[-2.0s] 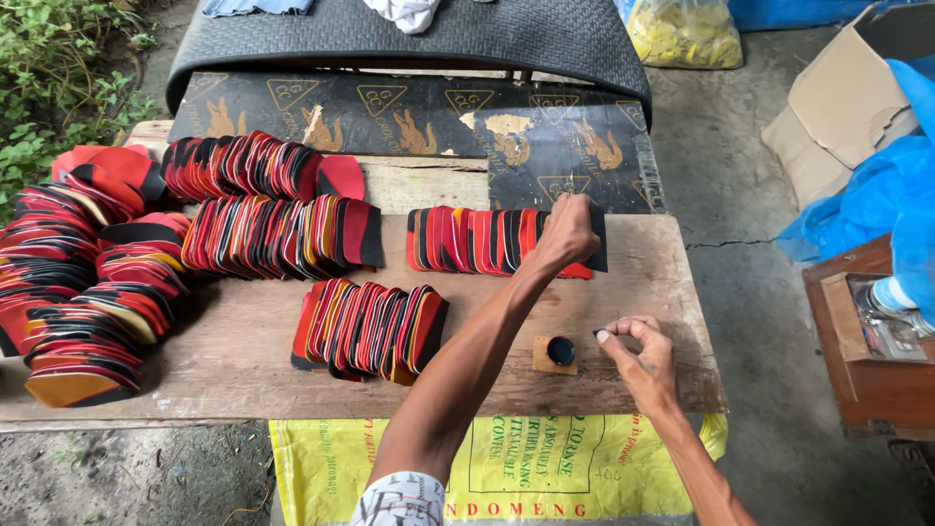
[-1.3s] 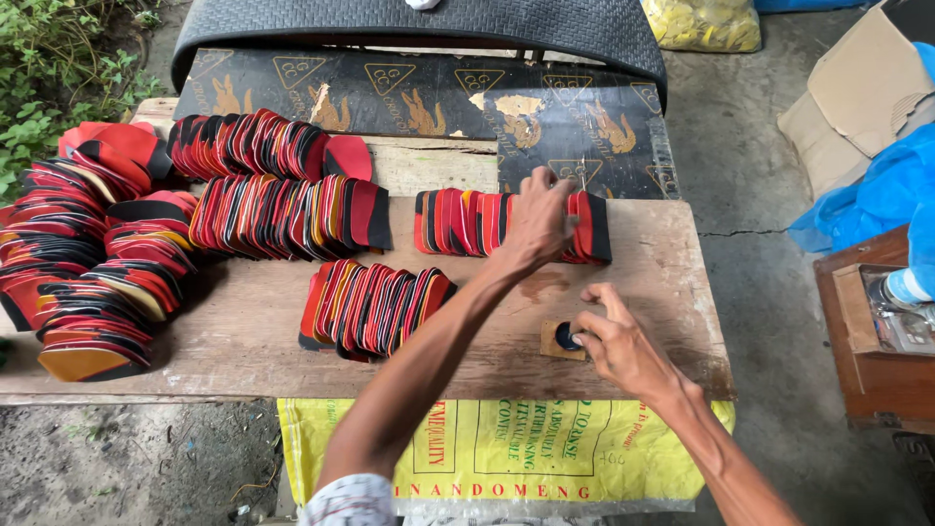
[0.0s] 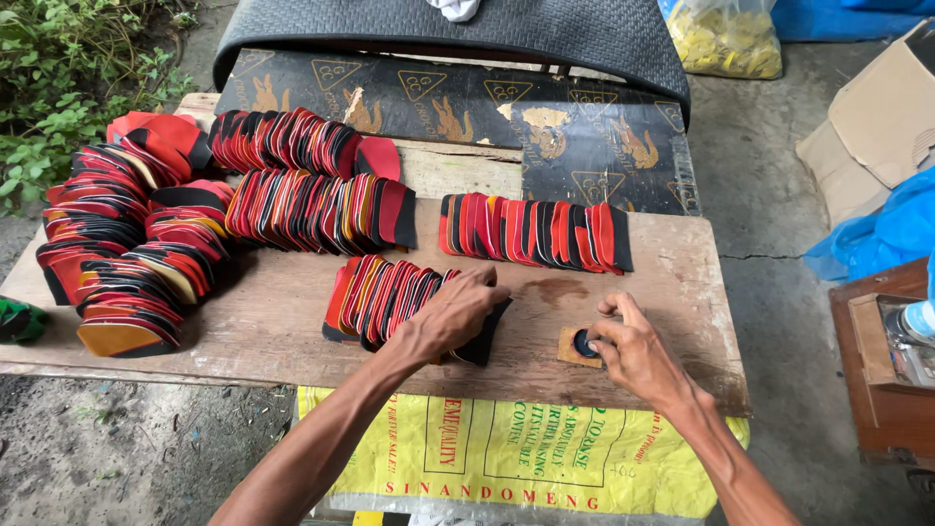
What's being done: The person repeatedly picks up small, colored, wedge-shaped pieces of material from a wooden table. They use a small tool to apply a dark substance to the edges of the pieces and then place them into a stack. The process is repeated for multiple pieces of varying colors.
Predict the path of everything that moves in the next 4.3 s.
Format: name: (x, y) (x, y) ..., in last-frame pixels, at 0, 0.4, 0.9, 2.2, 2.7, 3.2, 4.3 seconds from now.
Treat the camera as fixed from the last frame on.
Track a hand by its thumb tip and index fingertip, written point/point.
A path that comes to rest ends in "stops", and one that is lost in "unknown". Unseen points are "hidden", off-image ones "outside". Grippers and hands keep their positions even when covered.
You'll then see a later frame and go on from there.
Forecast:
small dark applicator: (589, 342) (591, 343) (614, 292) (618, 272) (599, 294) (598, 297) (586, 320)
red wedge piece with black band: (486, 321) (491, 307) (557, 299) (570, 322) (573, 298) (574, 298) (561, 274)
left hand: (483, 301)/(502, 297) (494, 302)/(500, 273) (561, 303)/(566, 262) (569, 345)/(591, 285) (574, 321)/(590, 250) (575, 322)/(589, 248) (570, 309)/(574, 228)
right hand: (594, 347)/(594, 337) (597, 347)/(596, 334) (623, 298)/(622, 290) (630, 273)/(627, 269) (611, 299)/(604, 295) (608, 303)/(602, 303) (593, 328)/(589, 327)

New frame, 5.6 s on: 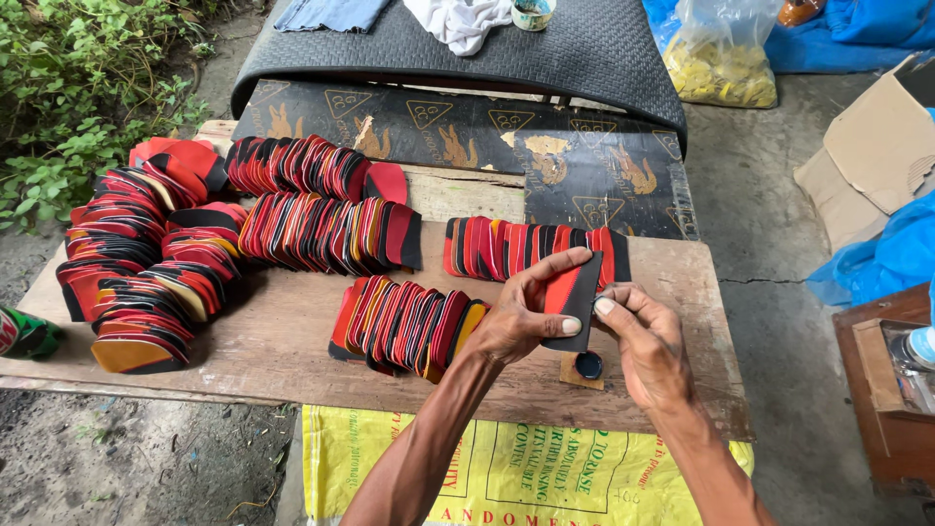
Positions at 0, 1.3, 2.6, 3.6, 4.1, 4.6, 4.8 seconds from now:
small dark applicator: (598, 301) (614, 278) (590, 354) (606, 284) (599, 297) (591, 314) (592, 308)
red wedge piece with black band: (571, 298) (576, 313) (549, 272) (572, 278) stops
left hand: (574, 330)/(585, 254) (570, 348)/(595, 272) (550, 295)/(558, 248) (567, 319)/(582, 251) (570, 328)/(588, 258) (569, 319)/(585, 252) (568, 324)/(583, 252)
right hand: (607, 309)/(602, 303) (625, 279)/(620, 276) (601, 355)/(596, 349) (620, 290)/(615, 281) (610, 297)/(605, 293) (598, 323)/(594, 319) (603, 315)/(598, 311)

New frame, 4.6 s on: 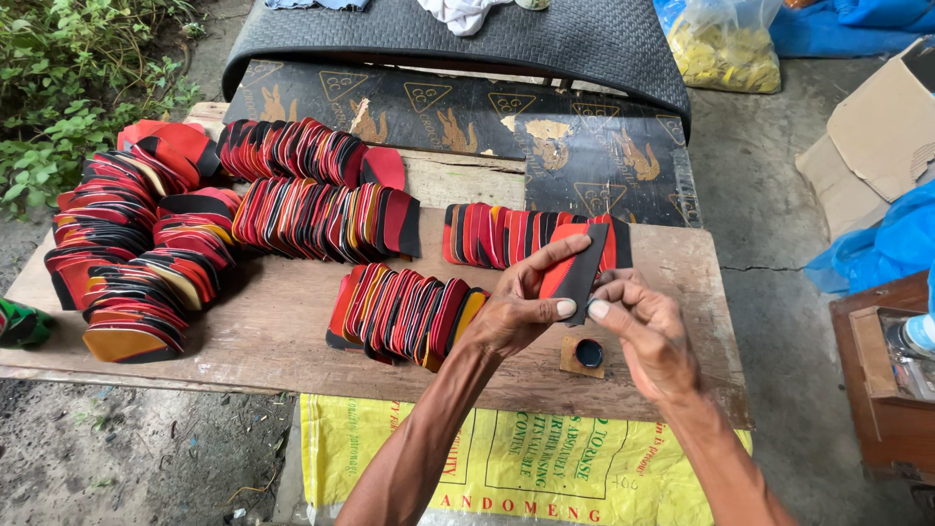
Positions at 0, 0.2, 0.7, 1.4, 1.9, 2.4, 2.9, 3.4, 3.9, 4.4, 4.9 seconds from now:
small dark applicator: (592, 305) (593, 300) (592, 302) (594, 298) (592, 307) (594, 294) (607, 285) (585, 305) (615, 272) (667, 260) (621, 339)
red wedge piece with black band: (574, 270) (576, 272) (573, 270) (573, 270) (571, 270) (566, 266) (567, 269) (570, 272) (576, 275) (591, 270) (635, 244)
left hand: (570, 311)/(586, 242) (569, 316)/(584, 242) (571, 314)/(585, 242) (569, 314)/(585, 242) (570, 311)/(582, 242) (573, 302)/(576, 236) (567, 305)/(579, 239) (567, 312)/(583, 242) (563, 318)/(589, 249) (579, 304)/(600, 247) (628, 236)/(625, 227)
right hand: (599, 314)/(595, 310) (604, 307)/(599, 302) (601, 309)/(597, 307) (601, 304)/(599, 304) (599, 314)/(595, 316) (605, 302)/(601, 298) (617, 289)/(615, 284) (592, 312)/(589, 310) (623, 281)/(622, 275) (673, 265)/(676, 262) (627, 345)/(631, 339)

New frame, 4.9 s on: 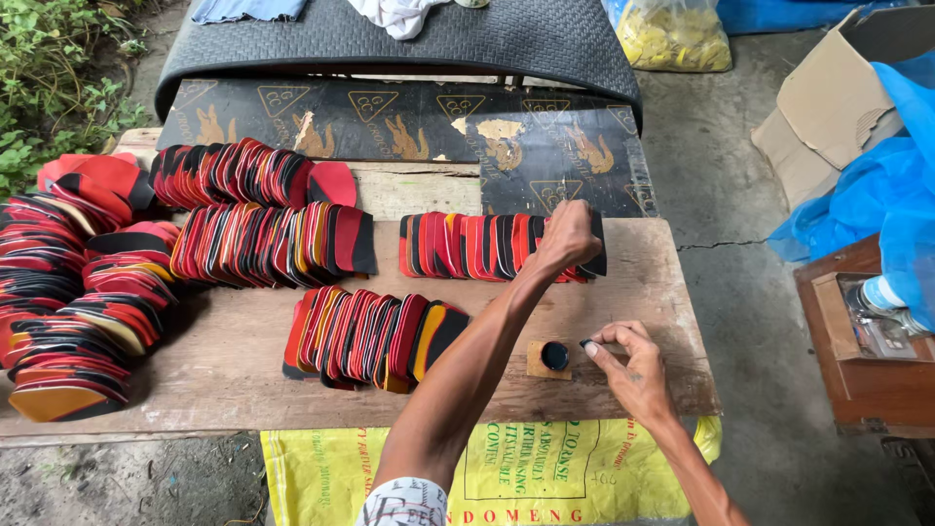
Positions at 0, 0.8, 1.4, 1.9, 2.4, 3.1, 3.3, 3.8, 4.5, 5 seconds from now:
small dark applicator: (586, 343) (564, 355) (553, 353) (560, 353) (554, 352) (558, 355) (564, 330) (552, 309) (570, 288) (567, 297)
red wedge piece with black band: (593, 245) (568, 253) stops
yellow wedge piece with black band: (435, 336) (435, 336) (438, 355) (462, 337) (463, 340) (467, 343) (485, 331) (520, 319) (524, 332) (520, 320)
left hand: (587, 237)/(584, 228) (565, 242)/(561, 214) (434, 346)/(442, 312) (467, 324)/(476, 285) (453, 351)/(466, 317) (475, 335)/(481, 315) (500, 327)/(502, 300) (527, 337)/(538, 277) (527, 357)/(543, 297) (522, 351)/(538, 282)
right hand: (592, 349)/(596, 343) (573, 356)/(573, 348) (568, 350)/(558, 344) (572, 353)/(560, 344) (562, 354)/(559, 342) (561, 359)/(561, 346) (571, 339)/(573, 330) (560, 317)/(558, 315) (579, 293)/(576, 292) (576, 304)/(576, 300)

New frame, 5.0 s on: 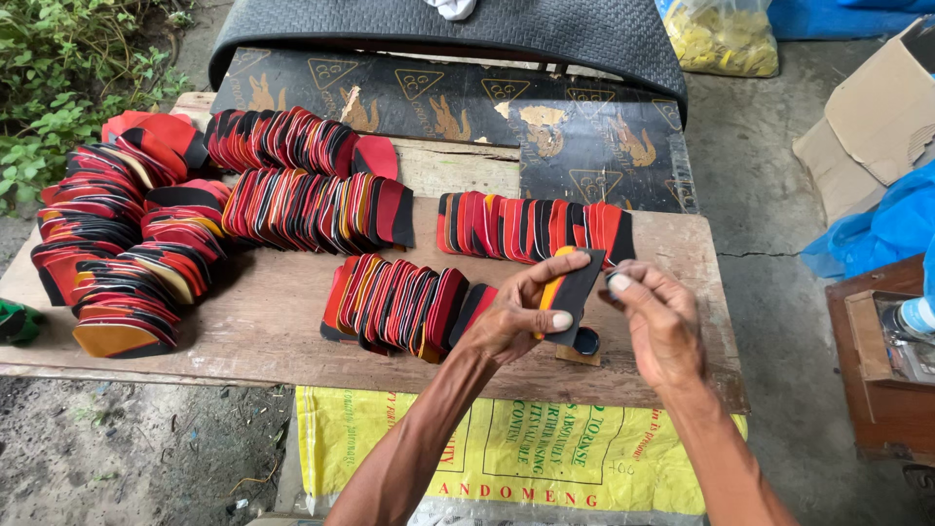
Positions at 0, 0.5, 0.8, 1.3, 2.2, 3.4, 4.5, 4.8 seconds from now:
small dark applicator: (611, 278) (589, 300) (588, 302) (586, 298) (588, 295) (588, 302) (630, 266) (586, 308)
yellow wedge piece with black band: (568, 294) (570, 280) (571, 279) (568, 275) (569, 279) (567, 281) (572, 306) (563, 279)
left hand: (564, 327)/(582, 262) (570, 312)/(584, 246) (571, 310)/(583, 245) (565, 311)/(581, 241) (567, 316)/(582, 244) (564, 319)/(580, 246) (561, 343)/(589, 269) (565, 311)/(577, 241)
right hand: (620, 285)/(619, 282) (597, 307)/(594, 306) (595, 308)/(593, 307) (594, 303)/(590, 303) (598, 305)/(596, 302) (597, 307)/(591, 307) (643, 265)/(643, 263) (596, 313)/(590, 311)

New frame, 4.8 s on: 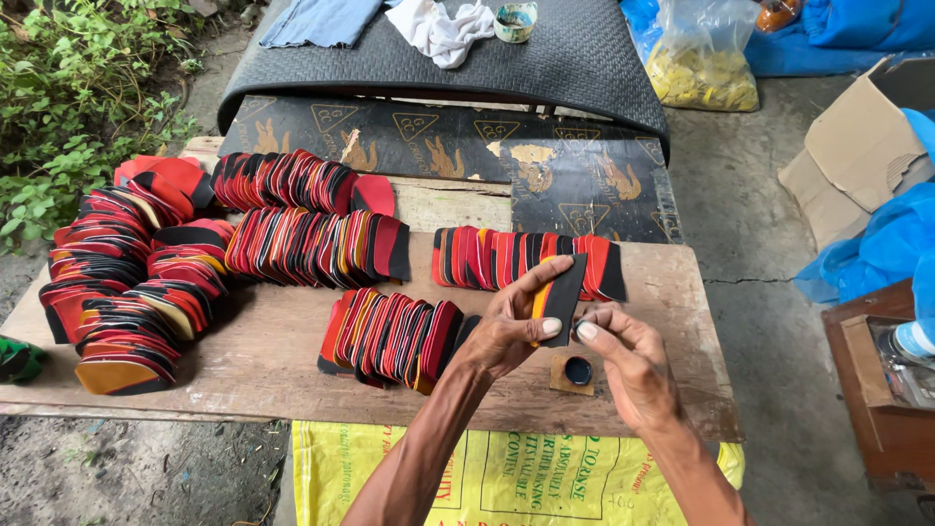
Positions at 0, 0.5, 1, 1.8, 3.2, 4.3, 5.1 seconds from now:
small dark applicator: (579, 327) (635, 342) (632, 346) (627, 351) (588, 363) (605, 308) (598, 317)
yellow wedge piece with black band: (557, 300) (581, 257) (622, 274) (621, 269) (614, 263) stops
black wedge piece with red band: (467, 332) (467, 332) (467, 332) (467, 332) (522, 319) (571, 329) (575, 314)
left hand: (558, 330)/(569, 264) (585, 273)/(590, 228) (621, 267)/(620, 250) (615, 298)/(617, 242) (530, 314)/(535, 289) (577, 343)/(587, 291) (575, 347)/(587, 273)
right hand: (589, 332)/(583, 330) (641, 345)/(641, 341) (638, 350)/(637, 347) (634, 356)/(632, 352) (595, 369)/(596, 356) (615, 315)/(612, 313) (608, 323)/(602, 321)

